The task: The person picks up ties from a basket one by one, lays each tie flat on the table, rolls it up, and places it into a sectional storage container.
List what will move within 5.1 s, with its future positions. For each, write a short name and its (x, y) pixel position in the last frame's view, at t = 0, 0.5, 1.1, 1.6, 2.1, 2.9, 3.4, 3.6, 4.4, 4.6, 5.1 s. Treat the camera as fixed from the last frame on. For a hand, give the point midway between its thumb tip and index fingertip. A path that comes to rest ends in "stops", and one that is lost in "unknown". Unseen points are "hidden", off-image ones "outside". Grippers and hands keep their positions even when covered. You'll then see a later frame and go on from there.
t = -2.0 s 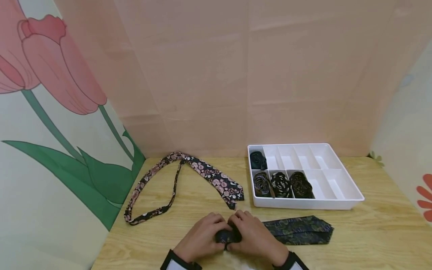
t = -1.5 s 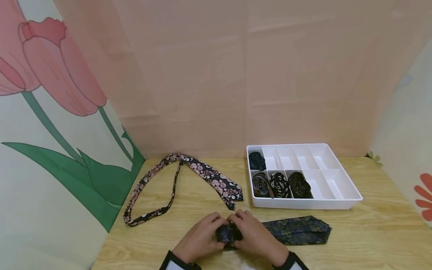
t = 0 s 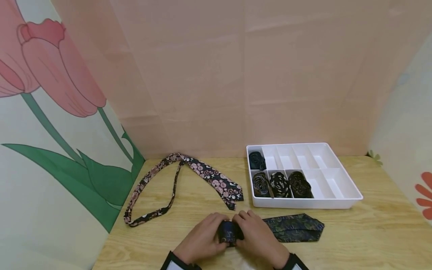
dark green and navy patterned tie: (276, 227) (275, 227) (230, 234) (231, 234) (232, 236) (233, 238) stops
left hand: (240, 233) (241, 235) (240, 234) (240, 234) (242, 236) (243, 238) (243, 241) (243, 239) stops
right hand: (244, 234) (241, 235) (242, 235) (245, 236) (246, 239) stops

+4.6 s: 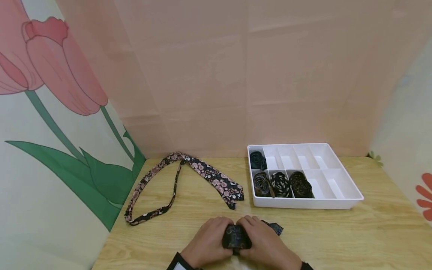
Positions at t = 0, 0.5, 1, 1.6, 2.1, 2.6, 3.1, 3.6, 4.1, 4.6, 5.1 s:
left hand: (245, 238) (247, 238) (245, 238) (246, 238) (247, 238) (244, 233) (248, 233) (250, 236) (250, 235) (251, 235) (251, 227)
right hand: (247, 240) (248, 242) (249, 242) (249, 241) (249, 240) (254, 236) (253, 236) (252, 237) (253, 235) (256, 236) (258, 240)

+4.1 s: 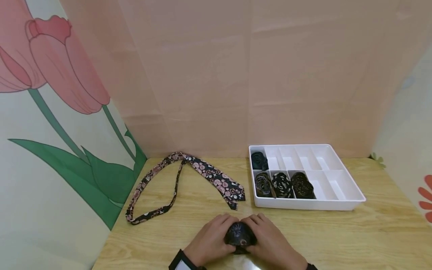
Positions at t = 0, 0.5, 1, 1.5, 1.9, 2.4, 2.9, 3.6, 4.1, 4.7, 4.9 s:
dark green and navy patterned tie: (240, 235) (243, 235) (246, 236) (245, 232) (241, 227) (243, 230) (243, 232) (257, 217) (270, 187) (278, 164) (278, 161)
left hand: (251, 235) (252, 235) (253, 227) (260, 230) (255, 226) (256, 229) (256, 232) (253, 196) (262, 193) (268, 195) (268, 196)
right hand: (254, 235) (257, 236) (259, 240) (258, 235) (254, 229) (256, 232) (254, 233) (267, 214) (281, 185) (288, 162) (289, 159)

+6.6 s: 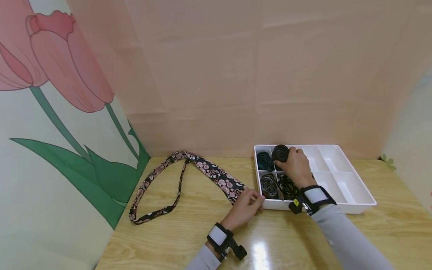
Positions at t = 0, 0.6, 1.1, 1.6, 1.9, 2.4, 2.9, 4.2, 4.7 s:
black tie with pink flowers: (188, 156) (188, 156) (188, 156) (188, 156) (188, 156) (188, 156) (188, 156) (193, 161) (210, 174)
left hand: (275, 200) (275, 200) (275, 200) (275, 201) (275, 201) (272, 203) (233, 192) (151, 205) (153, 200)
right hand: (294, 157) (295, 157) (294, 157) (293, 162) (293, 162) (291, 160) (256, 186) (256, 206) (298, 214)

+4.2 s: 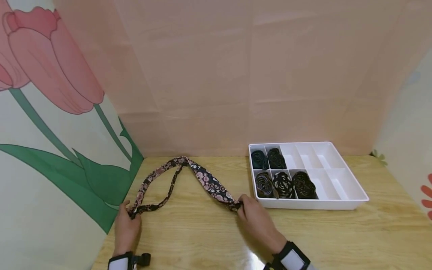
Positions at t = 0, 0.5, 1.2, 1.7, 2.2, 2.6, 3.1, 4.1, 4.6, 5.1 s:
black tie with pink flowers: (187, 162) (204, 174) (249, 224) (260, 220) (261, 220) (261, 220) (266, 221) (270, 221) (272, 220) (275, 220)
left hand: (145, 207) (147, 203) (150, 200) (160, 204) (161, 207) (161, 210) (168, 209) (180, 208) (182, 206) (194, 206)
right hand: (251, 205) (293, 212) (372, 215) (381, 213) (378, 215) (284, 230) (232, 221) stops

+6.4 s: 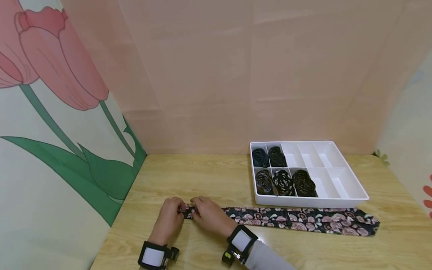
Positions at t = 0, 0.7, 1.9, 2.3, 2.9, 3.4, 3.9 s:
black tie with pink flowers: (277, 218) (278, 218) (282, 219) (284, 218) (285, 221) (288, 221) (293, 221)
left hand: (194, 212) (198, 213) (208, 217) (212, 219) (217, 220) (222, 223) (229, 222)
right hand: (203, 207) (201, 212) (210, 217) (214, 218) (218, 219) (222, 221) (230, 220)

